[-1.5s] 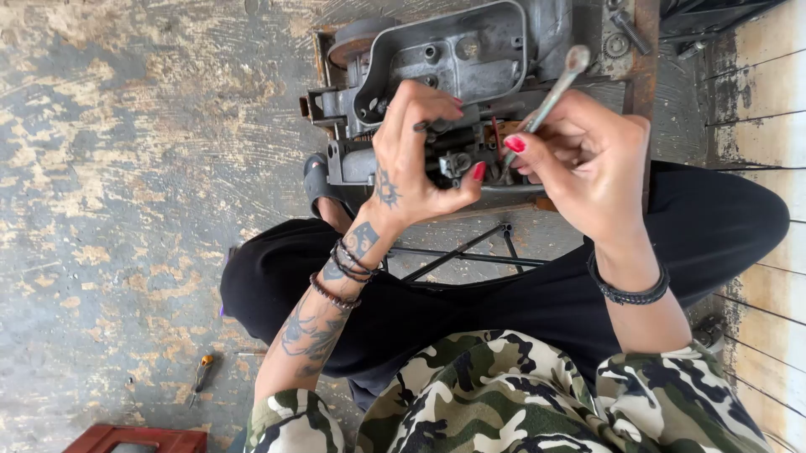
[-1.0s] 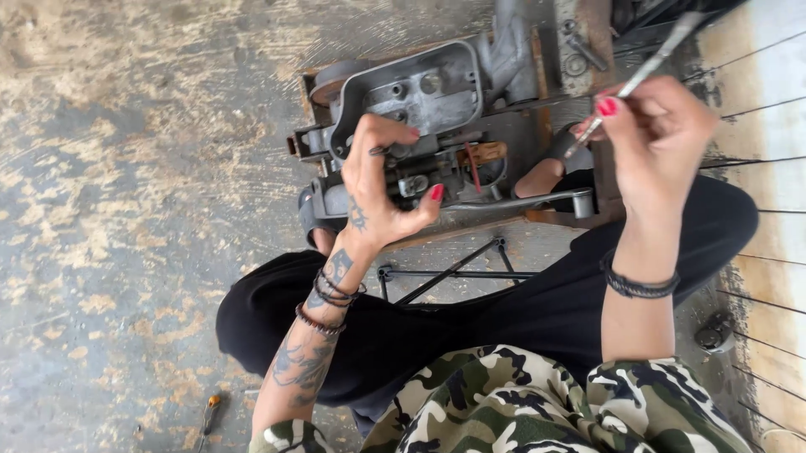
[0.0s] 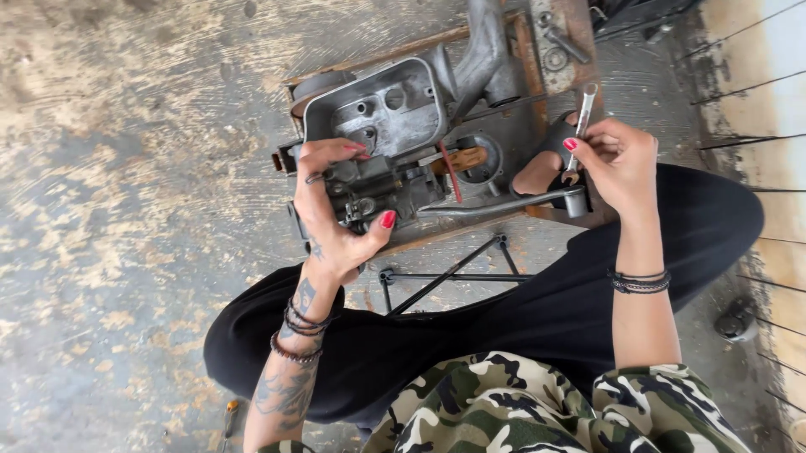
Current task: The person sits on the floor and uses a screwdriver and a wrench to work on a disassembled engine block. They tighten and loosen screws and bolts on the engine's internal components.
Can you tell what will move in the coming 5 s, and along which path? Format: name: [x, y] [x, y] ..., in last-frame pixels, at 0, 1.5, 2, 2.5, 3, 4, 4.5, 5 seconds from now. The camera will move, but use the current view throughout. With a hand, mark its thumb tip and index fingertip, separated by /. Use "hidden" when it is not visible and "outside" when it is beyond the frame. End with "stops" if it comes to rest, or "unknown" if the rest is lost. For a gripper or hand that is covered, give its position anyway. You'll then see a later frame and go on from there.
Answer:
small steel combination wrench: [581, 131] [455, 264] [437, 265] [441, 260] [435, 274] [442, 287] [451, 282] [431, 285]
grey metal carburetor: [375, 193] [360, 204] stops
red-handled wire brush: [451, 172] [451, 172] [498, 181] [482, 275] [517, 241] [504, 245] [534, 232] [484, 198]
left hand: [392, 213]/[349, 154] [422, 270]/[418, 276] [395, 277]/[399, 286] [408, 277]/[407, 289] [399, 291]/[401, 306] [429, 297]/[403, 299] [442, 297]/[432, 286] [432, 291]/[427, 283]
right hand: [567, 140]/[578, 139] [469, 172]/[476, 163] [506, 208]/[512, 166] [496, 280]/[475, 300] [524, 265]/[495, 275] [479, 275]/[466, 273] [508, 257]/[475, 238] [500, 230]/[480, 204]

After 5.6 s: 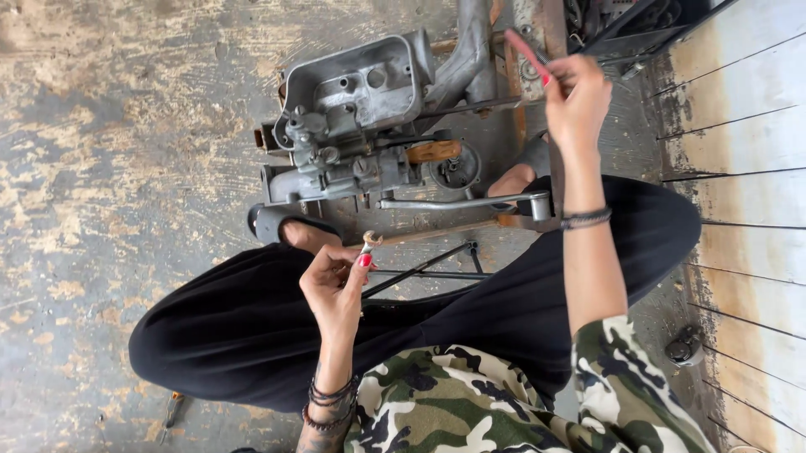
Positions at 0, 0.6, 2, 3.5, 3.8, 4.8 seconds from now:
small steel combination wrench: [365, 253] [362, 244] [347, 247] [349, 246] [363, 222] [363, 202]
red-handled wire brush: [531, 58] [538, 22] [517, 60] stops
wooden-handled screwdriver: [426, 152] [426, 152] [443, 153] [392, 292] [396, 270] [392, 264]
left hand: [367, 254]/[361, 262] [364, 245]/[362, 254] [348, 253]/[350, 239] [351, 255]/[348, 235] [369, 228]/[361, 215] [366, 205]/[364, 198]
right hand: [548, 77]/[546, 67] [549, 34]/[552, 28] [469, 166]/[468, 141] [393, 312]/[380, 267] [399, 274]/[378, 237] [386, 253]/[367, 219]

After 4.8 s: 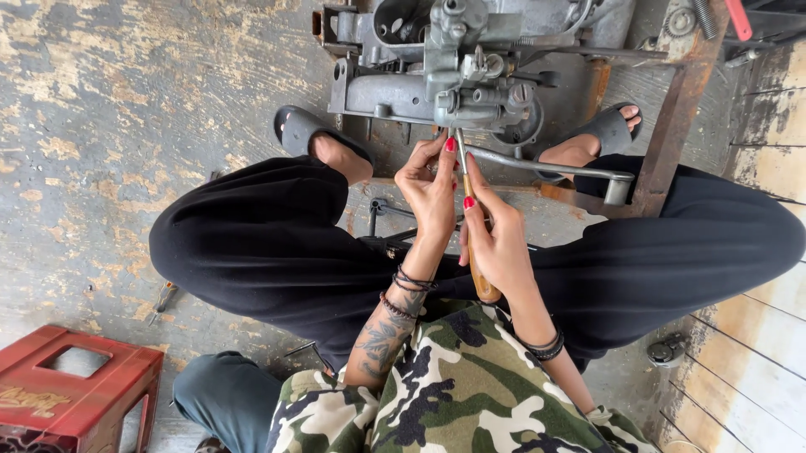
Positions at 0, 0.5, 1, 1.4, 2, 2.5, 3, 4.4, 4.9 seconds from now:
small steel combination wrench: [450, 138] [448, 137] [449, 139] [443, 160] [445, 163] [442, 164] [441, 169] [440, 168] [431, 153]
wooden-handled screwdriver: [474, 220] [470, 215] [469, 210] [477, 198] [477, 198] [481, 202] [489, 199] [496, 209] [494, 183]
right hand: [470, 206]/[461, 161] [470, 200]/[460, 156] [469, 197]/[460, 153] [477, 194]/[468, 146] [476, 200]/[466, 150] [483, 201]/[467, 155] [495, 197]/[472, 157] [493, 197]/[471, 154] [495, 179]/[473, 145]

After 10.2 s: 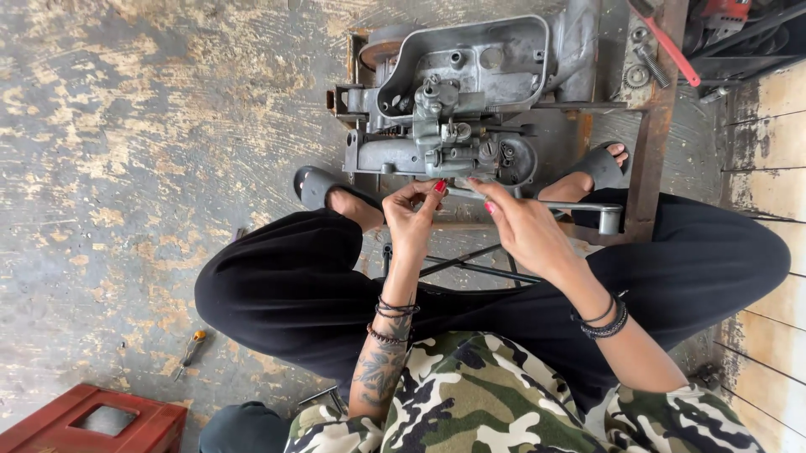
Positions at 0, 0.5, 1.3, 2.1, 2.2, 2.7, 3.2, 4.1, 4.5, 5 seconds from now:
small steel combination wrench: [426, 199] [430, 195] [426, 199] [426, 197] [426, 201] [448, 202] [448, 203] [459, 214] [451, 211] [447, 207]
wooden-handled screwdriver: [496, 211] [489, 219] [504, 210] [497, 212] [495, 215] [497, 234] [493, 247] [521, 251] [509, 246] [490, 246]
left hand: [443, 183]/[443, 185] [442, 186]/[444, 186] [443, 184]/[443, 186] [444, 184]/[444, 187] [443, 185]/[443, 188] [452, 196]/[452, 190] [451, 194]/[452, 186] [456, 200]/[468, 192] [447, 192]/[455, 192] [445, 188]/[448, 192]
right hand: [493, 202]/[473, 193] [490, 219]/[469, 209] [503, 203]/[484, 188] [495, 207]/[474, 192] [492, 208]/[473, 193] [491, 217]/[478, 184] [481, 219]/[463, 191] [512, 228]/[509, 191] [504, 225]/[491, 193] [472, 203]/[452, 178]

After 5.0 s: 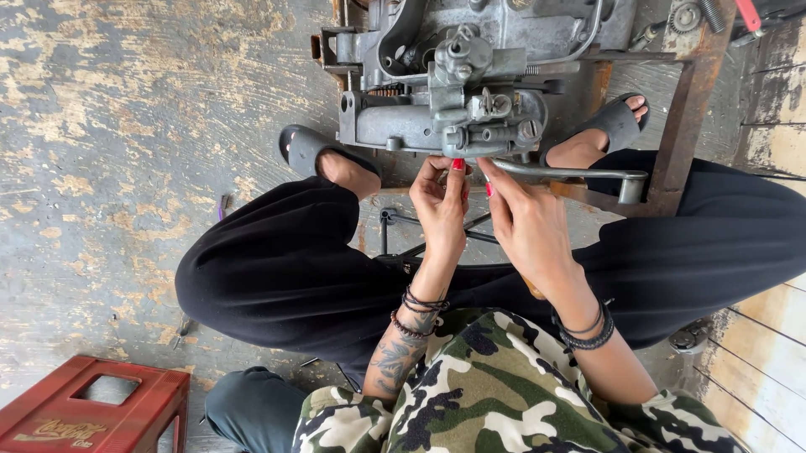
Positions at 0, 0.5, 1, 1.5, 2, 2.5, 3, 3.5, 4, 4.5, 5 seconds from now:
small steel combination wrench: [460, 185] [460, 184] [458, 183] [457, 178] [456, 178] [457, 177] [380, 74] [355, 26] outside outside outside
grey metal carburetor: [476, 98] [476, 98] [476, 98] [476, 98] [476, 98] [476, 98] [476, 98] [444, 85] [465, 6] [461, 11] [465, 5]
wooden-handled screwdriver: [514, 237] [513, 239] [507, 237] [508, 229] [523, 232] [513, 229] [597, 217] [591, 211] [597, 199] [589, 200] [584, 197]
left hand: [457, 163]/[460, 168] [457, 164]/[462, 168] [457, 163]/[462, 169] [456, 162]/[462, 168] [455, 160]/[461, 168] [457, 162]/[464, 166] [499, 182]/[398, 105] [482, 165]/[386, 70] [481, 90]/[399, 1] [478, 75]/[404, 1] [484, 70]/[398, 12]
right hand: [493, 186]/[470, 157] [493, 191]/[466, 159] [497, 194]/[475, 156] [493, 183]/[472, 164] [511, 195]/[488, 161] [504, 194]/[477, 160] [556, 194]/[539, 186] [560, 192]/[540, 189] [564, 179]/[547, 176] [555, 185]/[540, 181] [549, 188]/[540, 178]

